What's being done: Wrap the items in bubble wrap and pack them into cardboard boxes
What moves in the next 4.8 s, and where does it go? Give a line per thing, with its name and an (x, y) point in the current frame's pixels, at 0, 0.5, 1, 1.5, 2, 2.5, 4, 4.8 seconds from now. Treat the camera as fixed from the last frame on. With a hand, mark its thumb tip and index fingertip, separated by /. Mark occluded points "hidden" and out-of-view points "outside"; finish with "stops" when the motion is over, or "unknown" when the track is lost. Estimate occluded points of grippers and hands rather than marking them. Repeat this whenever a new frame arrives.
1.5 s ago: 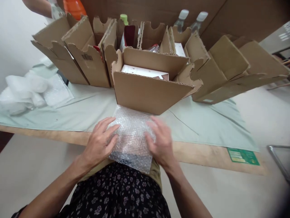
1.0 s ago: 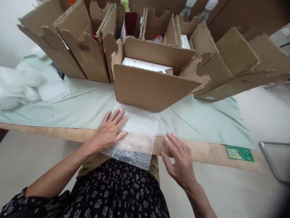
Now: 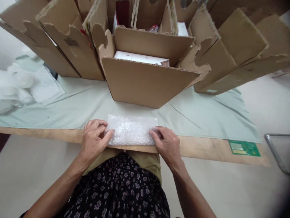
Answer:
square bubble wrap sheet: (132, 130) (131, 131) (133, 134) (128, 140) (127, 137) (128, 132) (140, 151) (134, 110)
left hand: (111, 129)/(104, 139) (113, 130)/(109, 126) (114, 120)/(113, 109) (109, 148)/(121, 138) (115, 153)/(121, 148) (116, 141)/(117, 131) (130, 151)/(146, 128) (128, 122)/(135, 111)
right hand: (151, 129)/(151, 131) (149, 124)/(151, 124) (158, 143)/(162, 126) (139, 160)/(133, 153) (138, 165)/(140, 141) (129, 157)/(126, 151) (141, 151)/(144, 151) (164, 128)/(162, 116)

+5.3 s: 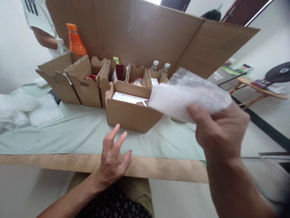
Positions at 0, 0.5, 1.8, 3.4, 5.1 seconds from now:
square bubble wrap sheet: (188, 97) (159, 102) (159, 103) (156, 105) (207, 155)
cardboard box with white carton: (132, 110) (132, 110) (132, 110) (133, 108) (182, 142)
left hand: (127, 150)/(128, 134) (124, 147)/(129, 143) (152, 96)/(156, 97) unknown
right hand: (180, 105)/(181, 96) (161, 95)/(166, 95) (161, 106)/(156, 104) (153, 122)/(155, 109) unknown

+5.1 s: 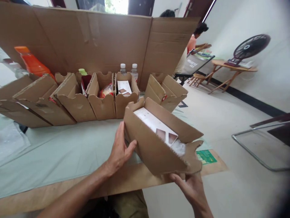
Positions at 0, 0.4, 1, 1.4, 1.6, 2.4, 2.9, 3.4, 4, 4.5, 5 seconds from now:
square bubble wrap sheet: (179, 148) (182, 145) (171, 138) (165, 133) (160, 121) hidden hidden hidden hidden hidden hidden
cardboard box with white carton: (159, 138) (168, 131) (164, 122) (161, 118) (158, 111) (141, 92) stops
cardboard box with white carton: (126, 94) (126, 94) (126, 94) (126, 94) (126, 94) (126, 94) (129, 115) (147, 153) (103, 116) (96, 117) (96, 117)
left hand: (135, 139)/(124, 120) (150, 146)/(142, 125) (147, 142)/(143, 122) (145, 138)/(142, 120) (143, 134)/(141, 121) (145, 136)/(144, 126) (126, 168)/(132, 159) (119, 167)/(116, 144) (83, 145)/(78, 130) (19, 147)/(18, 141) (36, 160)/(30, 168)

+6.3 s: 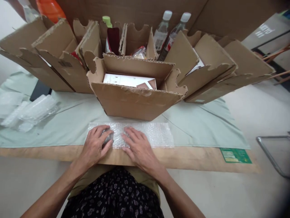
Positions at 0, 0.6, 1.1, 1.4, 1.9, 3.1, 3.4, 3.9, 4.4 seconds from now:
long bubble wrap strip: (131, 135) (133, 136) (102, 147) (88, 145) (80, 128) (80, 129) (79, 131) (81, 134) (82, 132)
left hand: (110, 137)/(114, 132) (99, 129)/(99, 127) (83, 106)/(83, 91) (97, 162)/(97, 136) (94, 139)/(89, 124) (92, 145)/(92, 137) (89, 145)/(91, 140) (88, 145)/(90, 140) (82, 146)/(72, 132)
right hand: (126, 145)/(124, 134) (164, 128)/(163, 126) (126, 160)/(121, 143) (117, 155)/(113, 155) (113, 150)/(103, 142) (109, 143)/(103, 140) (106, 140)/(101, 133) (107, 138)/(102, 133) (106, 133)/(101, 130)

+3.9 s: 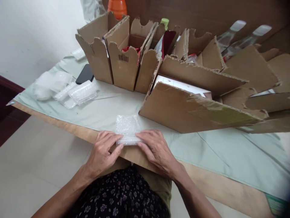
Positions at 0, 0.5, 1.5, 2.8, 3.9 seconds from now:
cardboard box with white carton: (190, 100) (190, 100) (190, 100) (172, 109) (275, 143)
long bubble wrap strip: (128, 131) (127, 128) (243, 104) (226, 113) outside
left hand: (121, 141)/(124, 136) (116, 140)/(109, 124) (147, 147)/(152, 137) (139, 134)/(127, 107) (198, 124)/(195, 103)
right hand: (139, 140)/(135, 133) (139, 135)/(133, 129) (263, 95)/(257, 99) (237, 158)/(256, 114) (250, 175)/(281, 170)

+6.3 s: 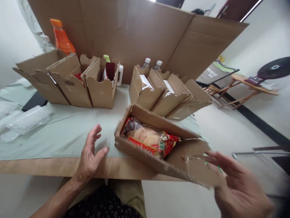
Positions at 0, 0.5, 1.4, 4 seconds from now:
cardboard box with red snack bag: (134, 101) (148, 122) (135, 105) (142, 106)
creased bubble wrap strip: (31, 119) (31, 119) (31, 119) (107, 153)
left hand: (106, 144)/(98, 126) (120, 142)/(115, 121) (112, 124)/(110, 116) (88, 145)/(99, 147)

